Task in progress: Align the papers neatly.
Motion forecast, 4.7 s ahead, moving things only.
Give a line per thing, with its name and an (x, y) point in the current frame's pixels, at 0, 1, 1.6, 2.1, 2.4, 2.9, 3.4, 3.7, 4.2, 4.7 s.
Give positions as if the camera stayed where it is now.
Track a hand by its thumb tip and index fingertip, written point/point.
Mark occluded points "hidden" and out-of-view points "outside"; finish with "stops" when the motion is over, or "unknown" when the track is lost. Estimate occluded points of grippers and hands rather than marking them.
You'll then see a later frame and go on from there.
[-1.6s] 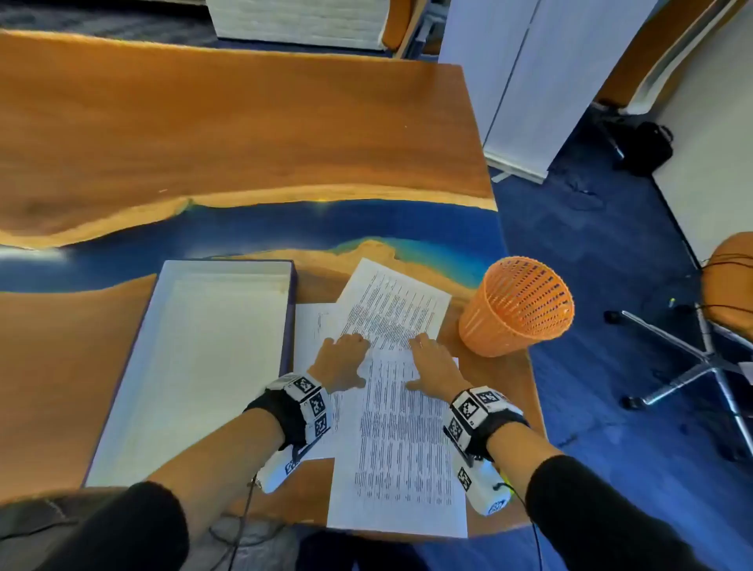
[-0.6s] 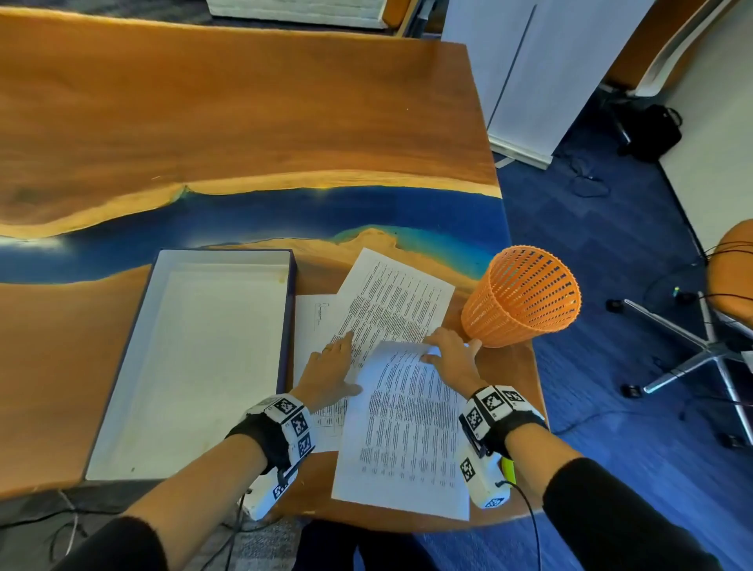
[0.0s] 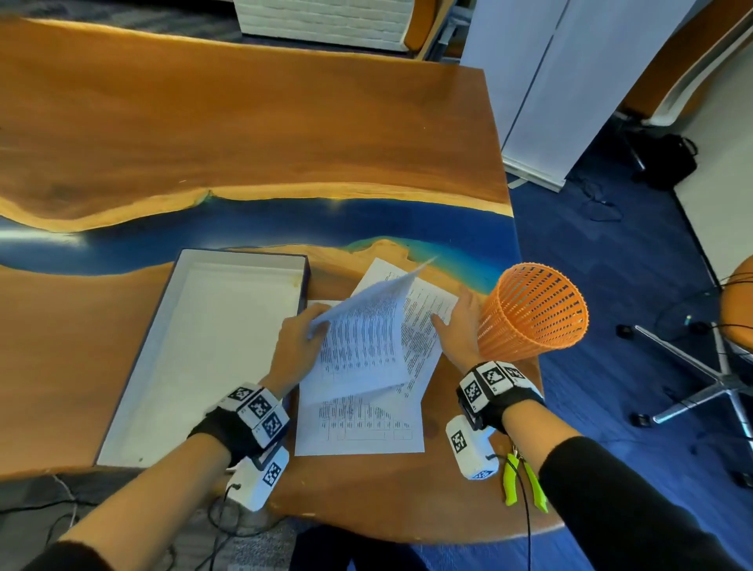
printed paper sheet: (361, 339) (344, 268) (317, 232) (361, 287) (329, 303) hidden hidden hidden hidden hidden
printed paper sheet: (409, 330) (389, 334) (424, 401) (395, 314) (389, 312) (388, 280) (389, 294) (352, 287) (336, 284) (327, 273)
printed paper sheet: (359, 410) (359, 410) (359, 410) (359, 410) (359, 410) (359, 410) (359, 410) (359, 410) (347, 386) (378, 416)
left hand: (326, 321)/(335, 319) (304, 276)/(304, 265) (285, 254)/(282, 249) (338, 306)/(346, 295) (324, 291)/(350, 300) (341, 292)/(327, 263) (346, 299)/(340, 272) (313, 288)/(312, 266) (297, 288)/(295, 273) (286, 282)/(282, 266)
right hand: (432, 316)/(456, 287) (402, 349)/(440, 336) (462, 369)/(461, 366) (426, 304)/(424, 305) (427, 310)/(442, 291) (423, 289)/(436, 273) (435, 298)/(433, 278) (412, 337)/(426, 324) (375, 376)/(414, 351) (440, 372)/(436, 363)

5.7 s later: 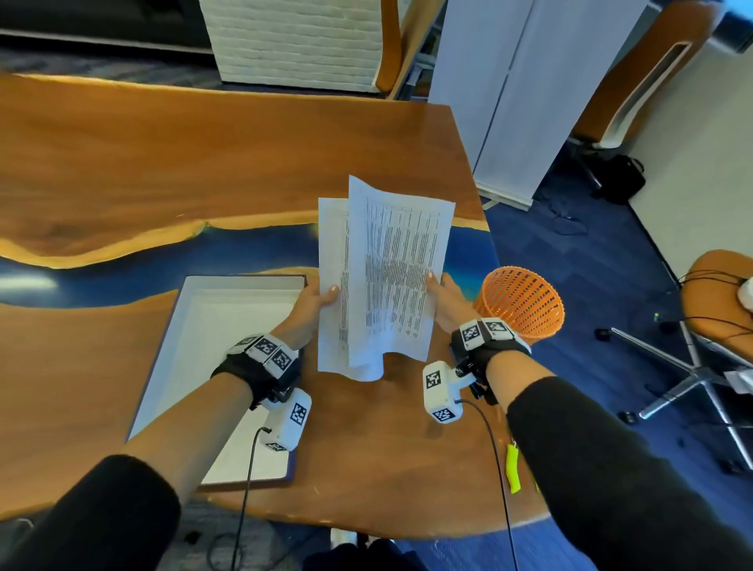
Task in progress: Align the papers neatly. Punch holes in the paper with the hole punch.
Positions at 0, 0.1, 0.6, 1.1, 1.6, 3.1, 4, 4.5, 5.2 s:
printed paper sheet: (397, 276) (407, 269) (402, 278) (419, 258) (440, 250) (476, 374) (406, 270) (404, 258) (409, 274)
green-handled hole punch: (515, 463) (515, 463) (515, 463) (515, 463) (515, 463) (527, 456) (399, 389) (388, 381) (384, 381)
left hand: (339, 287)/(346, 279) (341, 284)/(354, 277) (344, 288)/(353, 292) (343, 286)/(340, 264) (354, 300)/(348, 275) (382, 364)/(381, 350) (348, 279)/(348, 268) (349, 281)/(346, 268) (353, 289)/(352, 279)
right hand: (424, 270)/(422, 269) (416, 276)/(414, 272) (410, 299)/(410, 291) (423, 295)/(430, 280) (431, 299)/(436, 284) (499, 466)/(540, 456) (378, 400)/(384, 396) (370, 393)/(369, 387) (370, 388)/(374, 402)

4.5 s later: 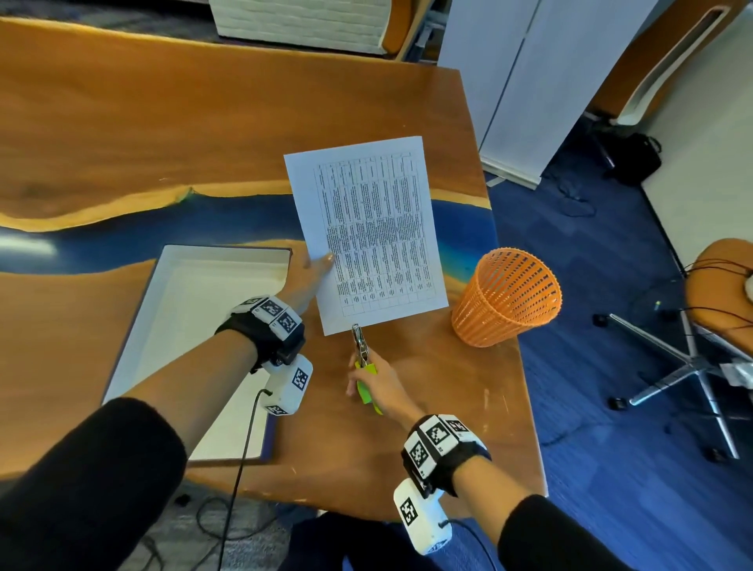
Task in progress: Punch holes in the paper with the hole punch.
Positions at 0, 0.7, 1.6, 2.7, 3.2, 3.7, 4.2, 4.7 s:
printed paper sheet: (369, 234) (376, 241) (380, 254) (366, 249) (363, 254) (366, 257) stops
green-handled hole punch: (365, 366) (360, 365) (359, 372) (361, 381) (387, 375) (382, 371) stops
left hand: (334, 257)/(332, 243) (338, 266)/(338, 254) (345, 277)/(344, 263) (332, 275)/(332, 262) (327, 277)/(328, 265) (330, 281)/(332, 267) stops
right hand: (352, 375)/(350, 369) (351, 370)/(354, 384) (349, 382)/(350, 392) (355, 387)/(365, 353) (379, 382)/(375, 384) (376, 378)/(376, 389) stops

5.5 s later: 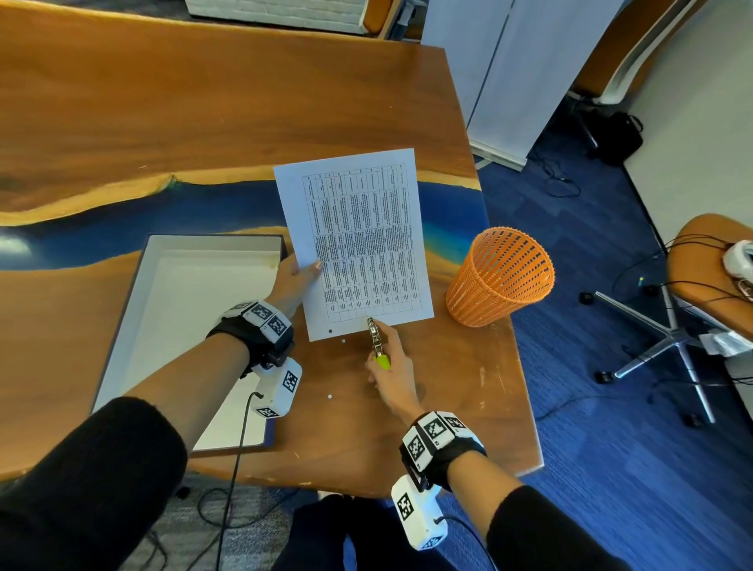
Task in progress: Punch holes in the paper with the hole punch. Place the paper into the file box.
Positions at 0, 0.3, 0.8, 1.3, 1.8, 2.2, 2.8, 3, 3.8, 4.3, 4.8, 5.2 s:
printed paper sheet: (356, 244) (353, 244) (350, 245) (348, 246) (350, 247) (351, 247) (350, 245) (349, 246) (346, 249) (351, 241) (380, 247) (334, 242)
green-handled hole punch: (380, 351) (380, 350) (395, 355) (409, 349) (409, 347) (410, 348) (412, 344) (412, 346) (479, 382) (459, 348) stops
left hand: (323, 264)/(322, 251) (319, 265)/(318, 253) (316, 266)/(315, 254) (314, 267)/(316, 255) (316, 266)/(317, 255) (316, 268)/(317, 256) (317, 263)/(316, 253) (314, 263)/(314, 253) (310, 265)/(309, 255) (312, 259)/(314, 248) (325, 266)/(332, 254) (271, 239)/(269, 232)
right hand: (375, 360)/(373, 320) (375, 361)/(371, 317) (385, 360)/(382, 358) (400, 358)/(399, 363) (400, 358)/(401, 365) (401, 360)/(401, 364) (405, 354)/(406, 313) (404, 357)/(403, 314) (462, 385)/(482, 380) (404, 266)/(431, 242) (428, 275)/(423, 263) (392, 254)/(400, 225)

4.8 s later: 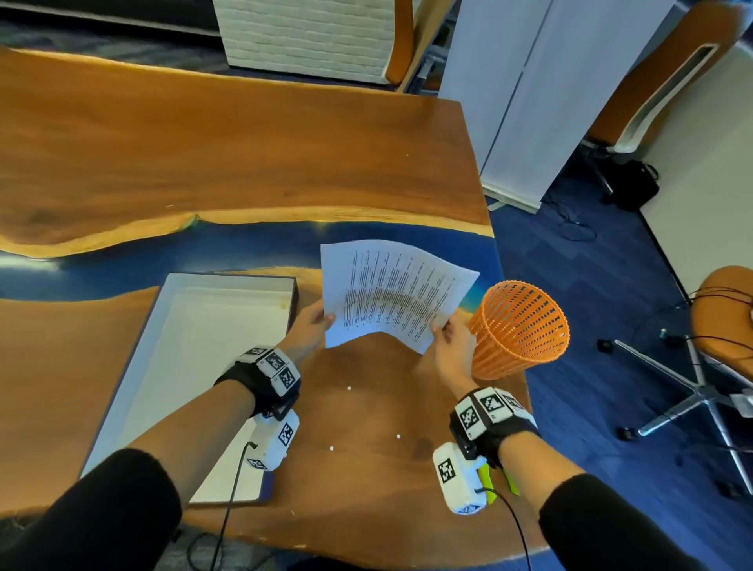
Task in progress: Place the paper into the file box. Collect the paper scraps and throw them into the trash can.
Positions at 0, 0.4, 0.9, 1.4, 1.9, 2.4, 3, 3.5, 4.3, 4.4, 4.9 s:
printed paper sheet: (391, 295) (345, 290) (208, 366) (218, 392) (198, 389) stops
left hand: (335, 313)/(343, 300) (283, 285)/(281, 278) (139, 375)/(152, 366) (185, 373)/(180, 361) (287, 356)/(283, 348) (328, 385)/(324, 355) (387, 469)/(390, 385) stops
right hand: (438, 326)/(433, 314) (401, 304)/(411, 276) (260, 372)/(260, 363) (287, 366)/(274, 365) (403, 374)/(399, 374) (403, 445)/(400, 426) (399, 442)/(400, 441) (402, 433)/(401, 434) (402, 439)/(402, 442) (404, 439)/(403, 443) (416, 446)/(400, 432)

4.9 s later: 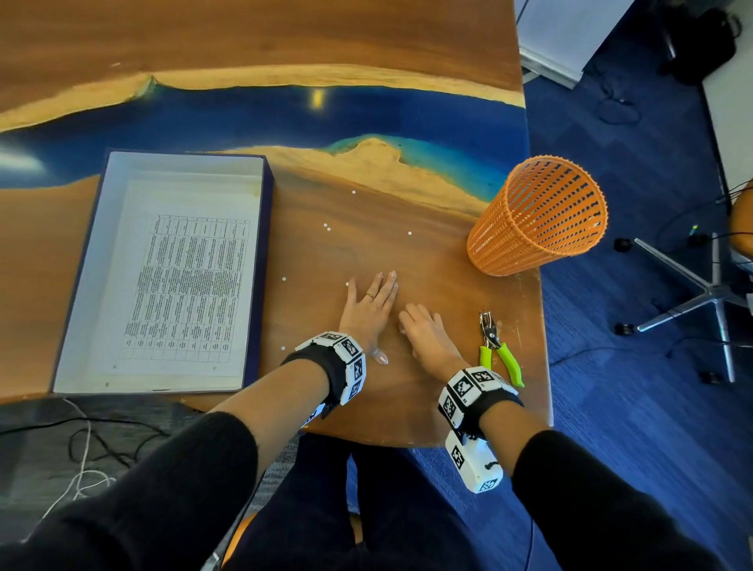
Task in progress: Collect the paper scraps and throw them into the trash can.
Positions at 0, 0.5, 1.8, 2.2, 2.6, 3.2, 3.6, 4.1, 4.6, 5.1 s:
right hand: (417, 340)/(402, 327) (407, 336)/(407, 334) (411, 332)/(412, 330) (412, 334)/(412, 336) (414, 336)/(415, 338) (415, 338)/(412, 338) (414, 338)/(416, 341) (423, 334)/(425, 335) (418, 340)/(417, 339) (418, 336)/(416, 336)

